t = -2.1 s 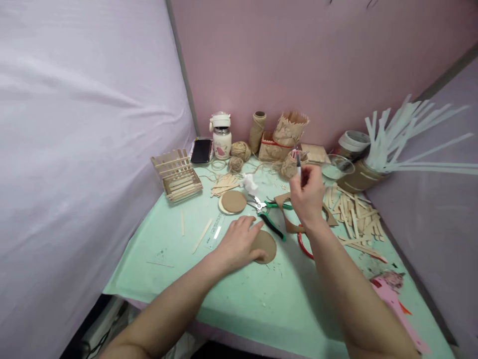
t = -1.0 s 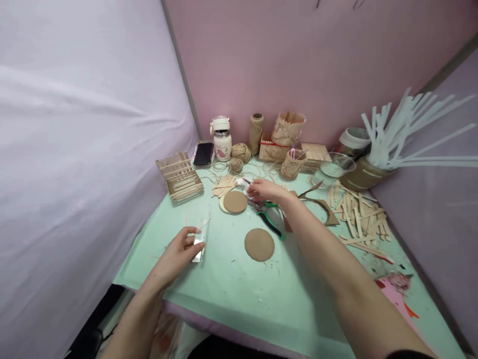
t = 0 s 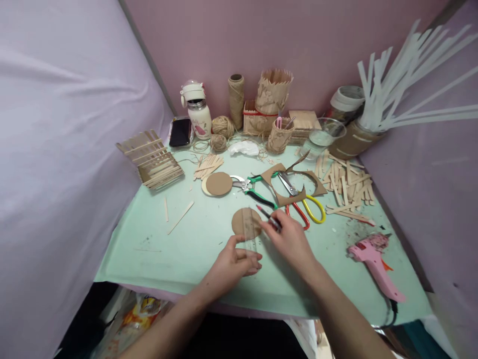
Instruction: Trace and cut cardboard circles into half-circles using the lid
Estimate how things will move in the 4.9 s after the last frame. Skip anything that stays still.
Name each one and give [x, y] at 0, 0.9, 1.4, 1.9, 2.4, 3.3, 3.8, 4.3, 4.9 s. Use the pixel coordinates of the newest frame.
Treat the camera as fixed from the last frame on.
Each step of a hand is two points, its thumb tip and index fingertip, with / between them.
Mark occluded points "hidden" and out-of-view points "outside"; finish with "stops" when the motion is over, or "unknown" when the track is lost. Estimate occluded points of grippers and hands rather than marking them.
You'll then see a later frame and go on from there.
red and silver pen: [269, 218] [270, 239] [284, 227] [264, 227] [262, 228] [262, 242] [253, 252] stops
left hand: [261, 256]/[248, 240] [236, 243]/[238, 228] [247, 239]/[254, 224] [249, 237]/[252, 221] [247, 240]/[250, 222] [244, 227]/[252, 216] [240, 220]/[251, 208] [234, 214]/[246, 209] [243, 240]/[248, 219]
right hand: [263, 220]/[271, 226] [266, 238]/[260, 227] [281, 223]/[278, 211] [257, 228]/[255, 220] [257, 226]/[255, 219] [256, 239]/[253, 235] [249, 247]/[244, 242] stops

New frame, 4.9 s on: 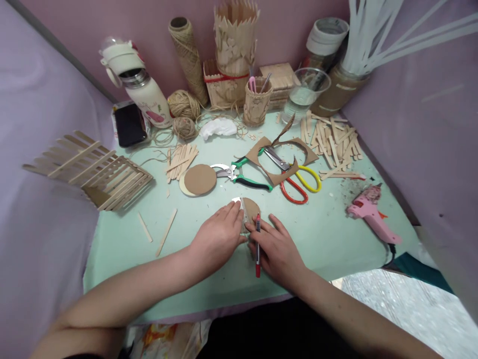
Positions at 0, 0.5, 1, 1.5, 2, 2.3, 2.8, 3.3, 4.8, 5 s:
red and silver pen: [258, 245] [268, 231] [268, 231] [264, 248] [262, 245] [262, 246] [269, 231] [268, 229] [276, 206] [274, 204]
left hand: [244, 235]/[244, 210] [250, 237]/[245, 209] [248, 237]/[246, 209] [250, 235]/[246, 209] [239, 216]/[251, 205] [238, 217]/[250, 208] [245, 226]/[247, 210] [250, 231]/[247, 210] stops
right hand: [255, 242]/[246, 239] [260, 232]/[258, 225] [261, 231]/[258, 225] [257, 242]/[253, 240] [256, 241]/[251, 239] [256, 240]/[251, 239] [258, 232]/[259, 223] [259, 230]/[258, 223] [263, 200]/[257, 200] [261, 200]/[256, 200]

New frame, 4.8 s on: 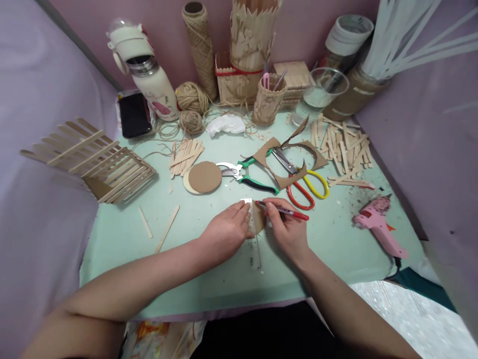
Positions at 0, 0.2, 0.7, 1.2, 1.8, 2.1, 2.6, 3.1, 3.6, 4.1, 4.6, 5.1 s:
red and silver pen: [283, 210] [280, 209] [278, 209] [277, 212] [280, 244] [282, 257] [282, 261] [280, 251] [304, 243] [295, 242] [262, 222] [222, 215]
clear plastic ruler: [252, 235] [252, 235] [250, 234] [251, 235] [252, 235] [251, 235] [250, 236] [251, 236] [277, 228] [269, 228] [250, 216] [259, 236]
brown cardboard circle: [252, 219] [252, 219] [252, 219] [252, 219] [252, 219] [252, 219] [252, 219] [252, 219] [248, 218] [243, 199] [230, 184] [240, 192]
left hand: [254, 232]/[251, 213] [253, 232]/[250, 213] [255, 232]/[250, 213] [251, 230]/[251, 213] [254, 232]/[250, 212] [253, 232]/[250, 213] [253, 232]/[251, 213] [253, 232]/[251, 212] [245, 225]/[244, 196] [246, 216]/[245, 173] [239, 198]/[220, 162] [245, 208]/[231, 178]
right hand: [270, 204]/[263, 203] [267, 204]/[261, 203] [265, 204]/[259, 201] [265, 206]/[259, 205] [266, 234]/[259, 231] [266, 245]/[259, 242] [266, 247]/[259, 245] [260, 252]/[265, 243] [280, 243]/[290, 239] [278, 242]/[282, 239] [250, 239]/[252, 212] [256, 201]/[254, 195]

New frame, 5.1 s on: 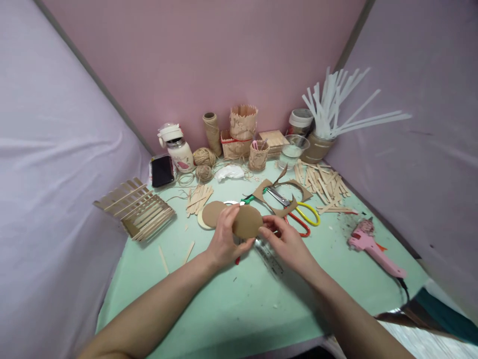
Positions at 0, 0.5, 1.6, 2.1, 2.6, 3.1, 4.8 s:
brown cardboard circle: [246, 222] [252, 228] [242, 207] [227, 186] [213, 183] [218, 184] [221, 186]
red and yellow scissors: [291, 207] [290, 206] hidden [262, 223] [242, 215] [243, 214] [246, 214]
left hand: [252, 237]/[240, 209] [253, 227]/[252, 226] [243, 205]/[242, 204] [230, 183]/[229, 180] [216, 178]/[213, 176] [222, 180]/[219, 178] [224, 182]/[221, 179]
right hand: [260, 228]/[258, 225] [278, 219]/[276, 220] unknown

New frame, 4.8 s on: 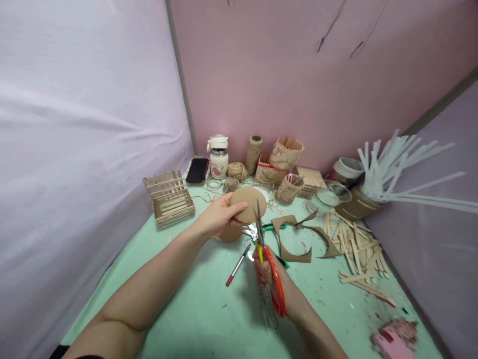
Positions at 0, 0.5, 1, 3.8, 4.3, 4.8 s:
brown cardboard circle: [248, 205] [249, 205] [248, 206] [252, 217] [252, 225] [253, 227]
red and yellow scissors: [261, 242] [262, 246] [262, 248] [264, 249] [263, 252] hidden
left hand: [253, 204]/[250, 199] [251, 204]/[252, 197] [252, 204]/[253, 198] [258, 213]/[255, 214] [257, 217]/[253, 221] [259, 219]/[258, 224]
right hand: [262, 257]/[253, 261] [258, 256]/[254, 268] [256, 258]/[258, 272] [252, 258]/[256, 272] [256, 260]/[253, 275] unknown

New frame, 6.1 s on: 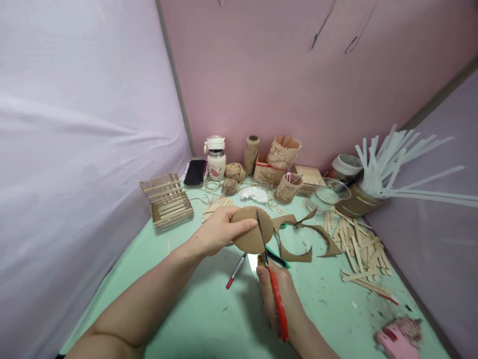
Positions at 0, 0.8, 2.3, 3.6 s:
brown cardboard circle: [252, 230] [254, 236] [254, 242] [259, 246]
red and yellow scissors: [267, 258] [267, 262] [267, 260] [279, 250]
left hand: [260, 222]/[254, 228] [260, 223]/[248, 232] [261, 227]/[254, 236] [268, 228]/[259, 236]
right hand: [255, 262]/[259, 280] [257, 261]/[253, 278] [253, 266]/[254, 276] [275, 251]/[268, 275]

